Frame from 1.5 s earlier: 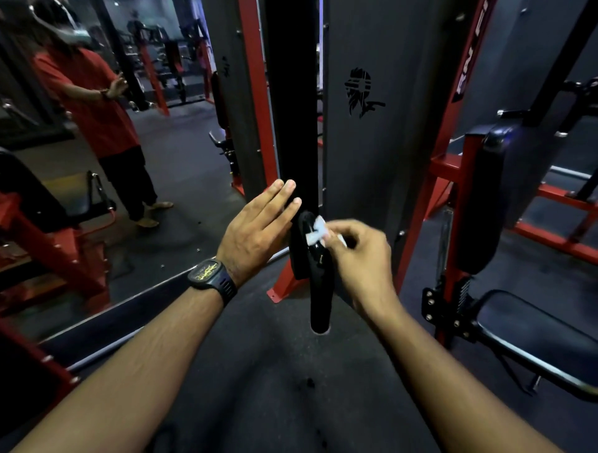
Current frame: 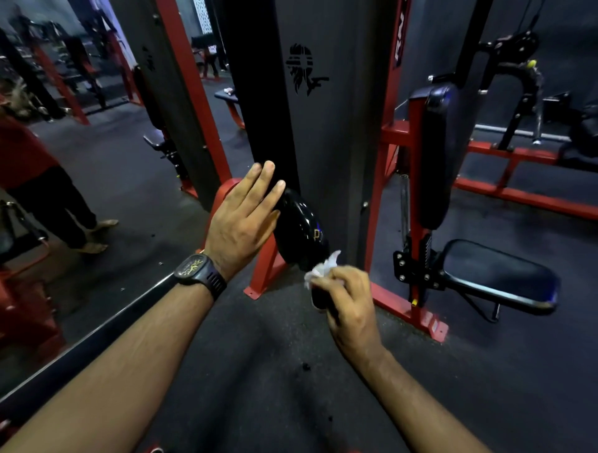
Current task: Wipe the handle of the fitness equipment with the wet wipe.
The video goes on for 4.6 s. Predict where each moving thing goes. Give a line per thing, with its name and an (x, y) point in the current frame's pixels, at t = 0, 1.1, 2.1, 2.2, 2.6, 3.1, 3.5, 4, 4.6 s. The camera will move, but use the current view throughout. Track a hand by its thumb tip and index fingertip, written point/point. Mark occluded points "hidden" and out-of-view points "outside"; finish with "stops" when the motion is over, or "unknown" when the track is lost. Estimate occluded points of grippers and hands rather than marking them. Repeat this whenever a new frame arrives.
white wet wipe: (322, 269) (332, 279) (291, 202) (276, 192) (297, 210) (320, 248) (319, 257) (359, 248) (316, 198)
left hand: (273, 204)/(275, 179) (270, 206)/(273, 178) (267, 206)/(267, 174) (265, 207)/(267, 173) (278, 205)/(279, 171) (293, 207)/(292, 171) (293, 207)/(292, 172) (294, 207)/(293, 172) (282, 210)/(280, 176)
right hand: (324, 276)/(319, 264) (328, 269)/(323, 261) (288, 204)/(282, 191) (272, 223)/(268, 212) (304, 243)/(306, 250) (325, 268)/(325, 269) (327, 289)/(329, 296) (366, 253)/(360, 239) (312, 209)/(308, 212)

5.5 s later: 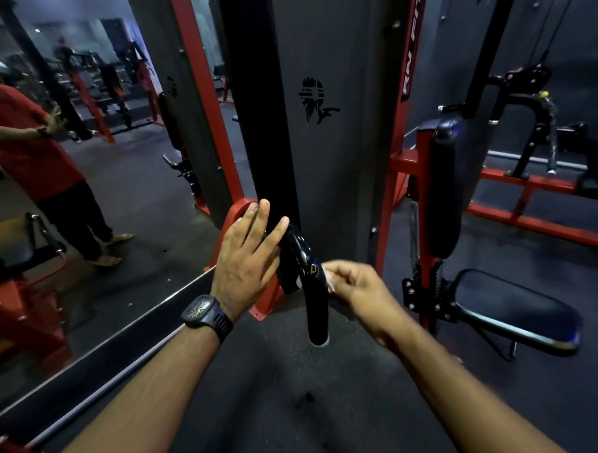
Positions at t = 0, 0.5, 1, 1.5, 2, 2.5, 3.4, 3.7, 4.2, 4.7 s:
white wet wipe: (328, 282) (304, 315) (306, 319) (322, 259) (311, 282) (312, 335) (246, 266) (246, 255) (259, 241) (265, 228)
left hand: (277, 245)/(280, 216) (272, 240)/(277, 212) (272, 240)/(278, 213) (271, 243)/(276, 215) (274, 252)/(275, 221) (272, 267)/(272, 232) (229, 253)/(236, 237) (253, 232)/(263, 222) (260, 230)/(272, 225) (264, 233)/(277, 229)
right hand: (320, 269)/(309, 271) (317, 302)/(303, 303) (325, 321)/(307, 320) (324, 271)/(325, 260) (315, 305)/(316, 301) (315, 352)/(312, 346) (253, 276)/(250, 258) (255, 270)/(251, 251) (260, 245)/(270, 243) (261, 234)/(274, 230)

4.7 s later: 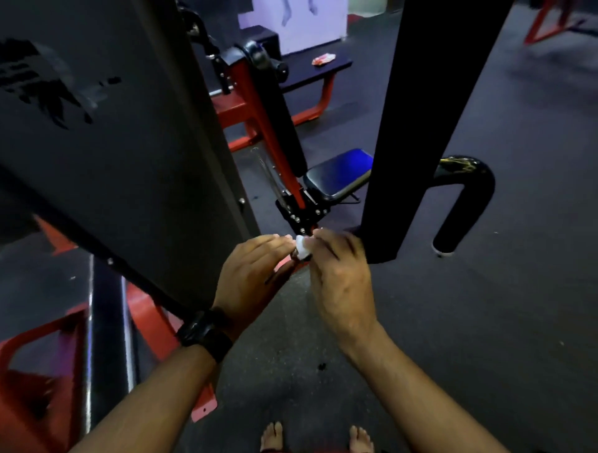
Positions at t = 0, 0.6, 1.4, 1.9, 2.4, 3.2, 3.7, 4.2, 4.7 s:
white wet wipe: (303, 247) (328, 235) (346, 239) (333, 249) (308, 231) (333, 226) (362, 259) (351, 258) (338, 240)
right hand: (318, 253)/(313, 237) (330, 248)/(330, 229) (347, 247)/(352, 241) (336, 249)/(335, 250) (315, 240)/(308, 230) (333, 229)/(335, 233) (346, 259)/(348, 249) (336, 259)/(339, 250) (330, 255)/(334, 245)

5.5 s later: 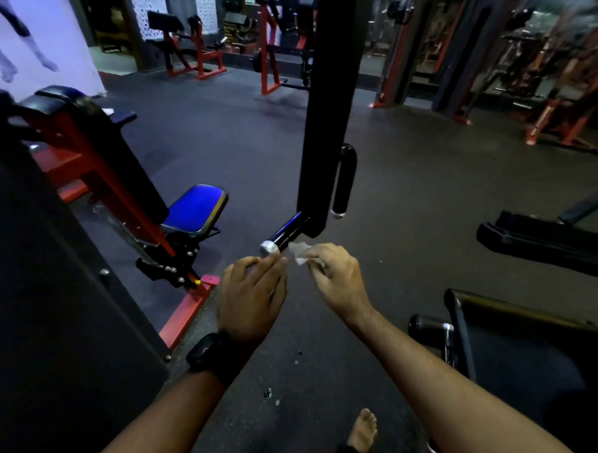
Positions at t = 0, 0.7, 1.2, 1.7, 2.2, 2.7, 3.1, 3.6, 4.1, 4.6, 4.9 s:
white wet wipe: (301, 252) (465, 277) (530, 307) (526, 365) (462, 338) (451, 340) (457, 355) (458, 359) (441, 339) (462, 333) (456, 350)
left hand: (286, 277)/(285, 258) (429, 275)/(430, 267) (483, 286)/(478, 283) (501, 325)/(495, 325) (451, 314)/(454, 320) (441, 317)/(449, 326) (447, 322)/(451, 330) stops
right hand: (319, 262)/(309, 253) (481, 283)/(473, 276) (538, 322)/(539, 313) (528, 375)/(536, 371) (461, 334)/(458, 339) (433, 337)/(449, 343) (452, 347)/(461, 357) (446, 355)/(454, 364) (440, 336)/(440, 337) (446, 330)/(455, 338) (444, 352)/(460, 357)

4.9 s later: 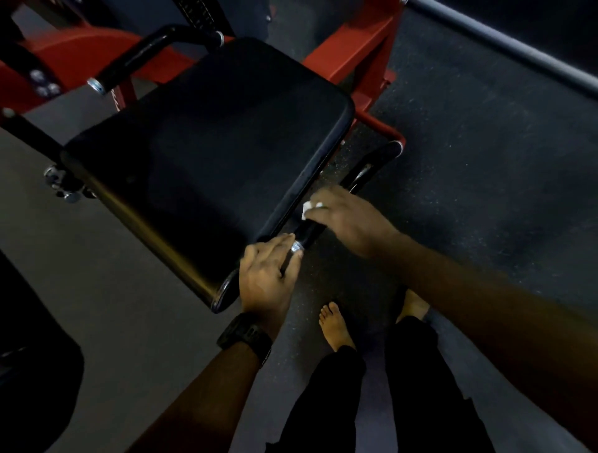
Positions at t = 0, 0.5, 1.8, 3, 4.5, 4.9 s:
white wet wipe: (309, 208) (326, 186) (344, 191) (317, 195) (347, 204) (355, 200)
left hand: (296, 250)/(289, 235) (301, 241)/(294, 226) (291, 201)/(287, 175) (301, 190)/(301, 162) stops
right hand: (330, 215)/(311, 197) (337, 207)/(320, 183) (343, 213)/(347, 193) (341, 201)/(328, 184) (345, 214)/(350, 203) (341, 213)/(345, 202)

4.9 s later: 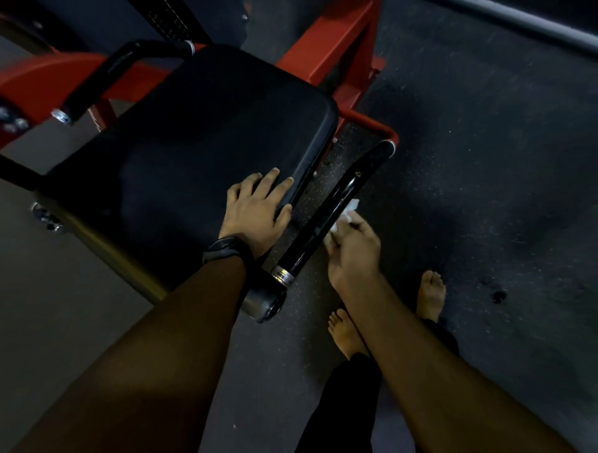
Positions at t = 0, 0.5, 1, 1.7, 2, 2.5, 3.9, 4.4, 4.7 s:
white wet wipe: (346, 215) (317, 211) (316, 199) (326, 192) (331, 187) (336, 187) (372, 184) (324, 197) (342, 178)
left hand: (286, 204)/(284, 177) (287, 203)/(286, 177) (292, 193)/(290, 161) stops
right hand: (332, 231)/(335, 219) (332, 221)/(326, 206) (344, 222)/(317, 205) (334, 186)/(320, 183) (348, 190)/(330, 181) (346, 200)/(347, 186) (360, 195)/(359, 186) (347, 210)/(329, 185) (368, 190)/(341, 173)

